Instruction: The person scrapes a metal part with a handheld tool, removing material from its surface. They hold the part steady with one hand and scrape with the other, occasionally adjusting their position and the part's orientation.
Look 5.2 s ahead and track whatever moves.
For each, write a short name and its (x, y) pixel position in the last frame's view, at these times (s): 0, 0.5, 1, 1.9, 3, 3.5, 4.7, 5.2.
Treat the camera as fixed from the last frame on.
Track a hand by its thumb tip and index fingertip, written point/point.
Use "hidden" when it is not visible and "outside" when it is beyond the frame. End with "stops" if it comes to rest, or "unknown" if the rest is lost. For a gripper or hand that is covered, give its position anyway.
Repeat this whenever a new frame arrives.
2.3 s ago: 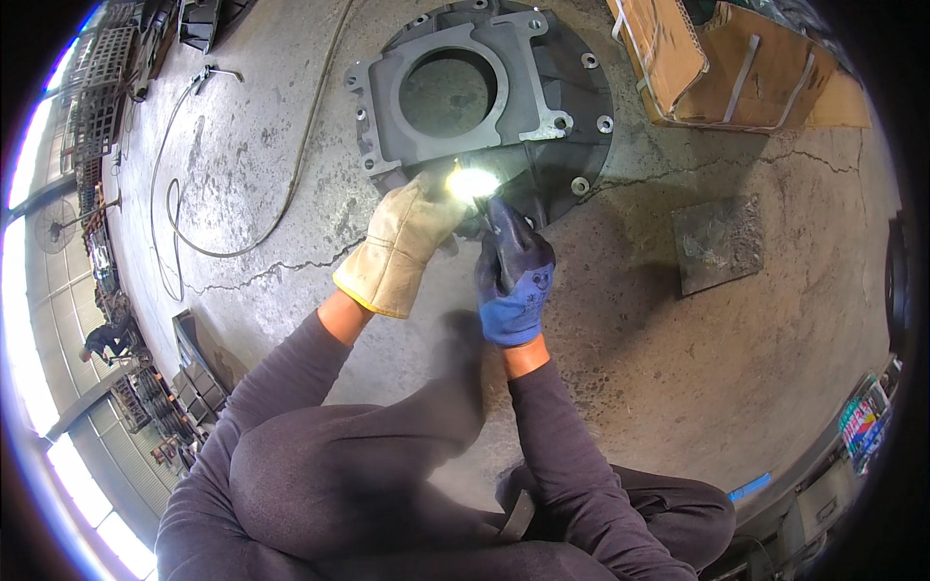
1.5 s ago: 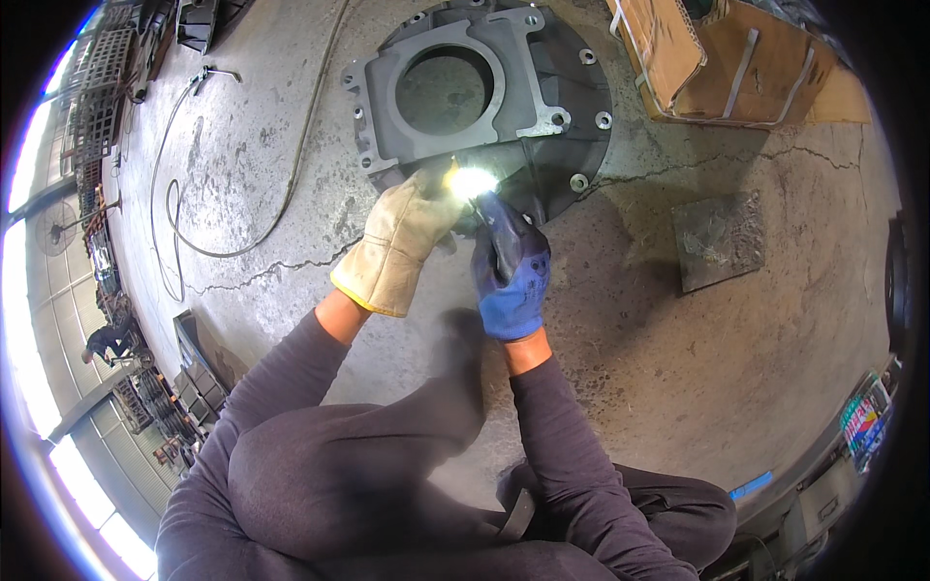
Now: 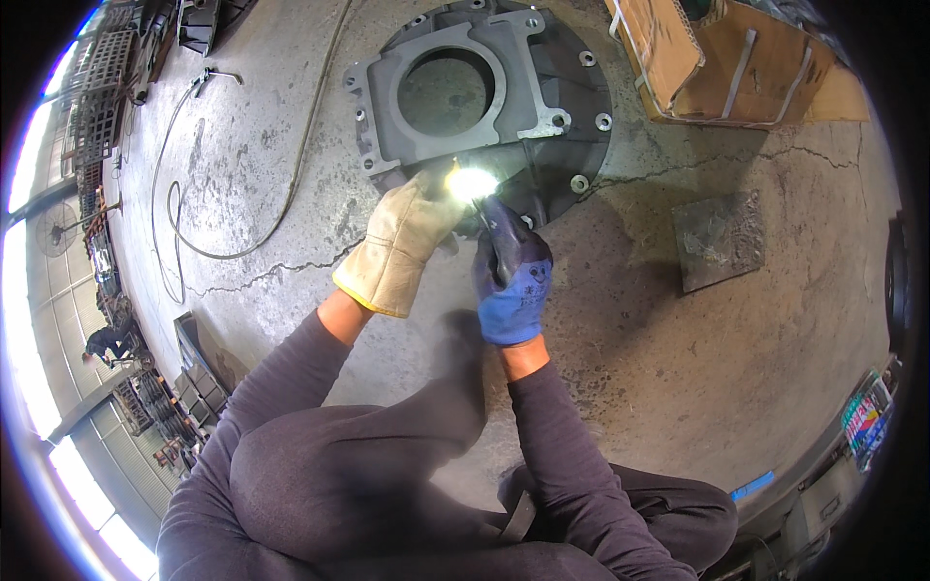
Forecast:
flat metal scraper blade: (487, 225) (497, 227) (493, 227) (493, 226) (508, 226) (505, 216) (493, 215) (495, 215)

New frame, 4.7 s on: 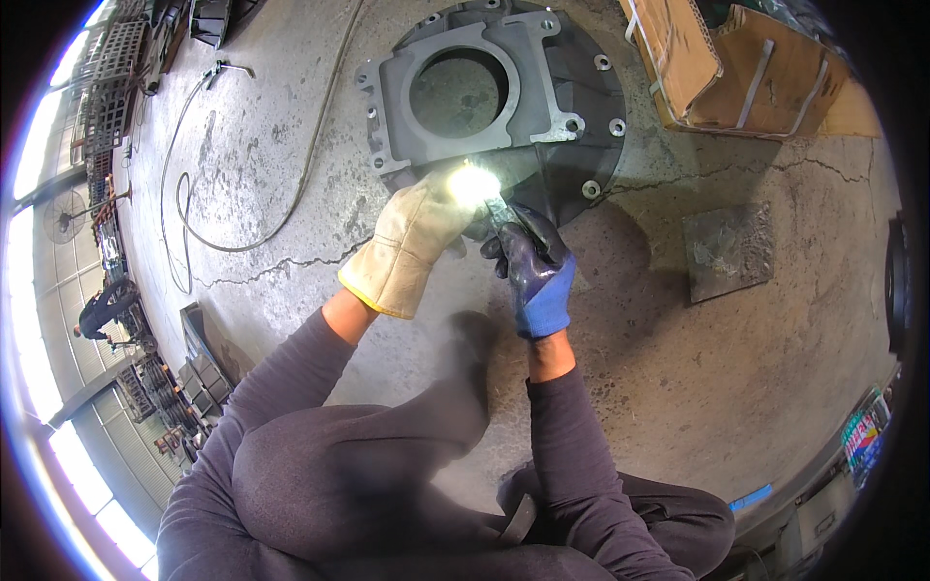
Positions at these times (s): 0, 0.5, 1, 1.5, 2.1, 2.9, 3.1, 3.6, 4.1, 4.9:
flat metal scraper blade: (503, 218) (505, 218) (501, 218) (499, 217) (500, 215) (506, 216) (506, 215) (520, 206) stops
right hand: (505, 228)/(507, 207) (508, 232)/(505, 210) (500, 231)/(499, 209) (500, 223)/(493, 206) (498, 228)/(492, 213) (514, 233)/(511, 215) (509, 237)/(508, 218) (525, 227)/(521, 205) stops

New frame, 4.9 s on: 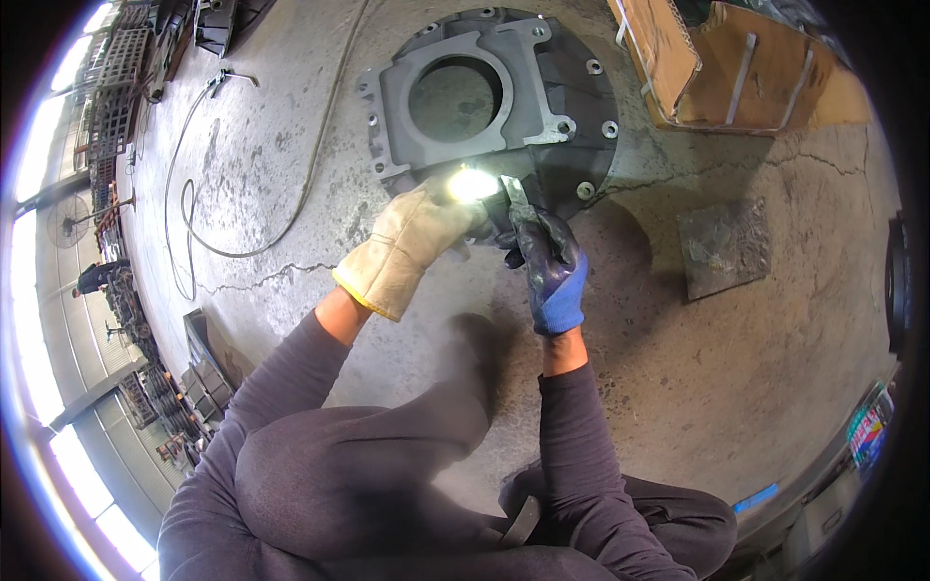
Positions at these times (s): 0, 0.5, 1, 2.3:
flat metal scraper blade: (520, 208) (531, 187) (532, 193) (553, 183)
left hand: (483, 217)/(483, 197) (475, 239)/(487, 205) (448, 250)/(476, 237) (457, 246)/(480, 229)
right hand: (520, 233)/(523, 209) (525, 221)/(536, 190) (523, 222)/(523, 199) (542, 217)/(552, 182)

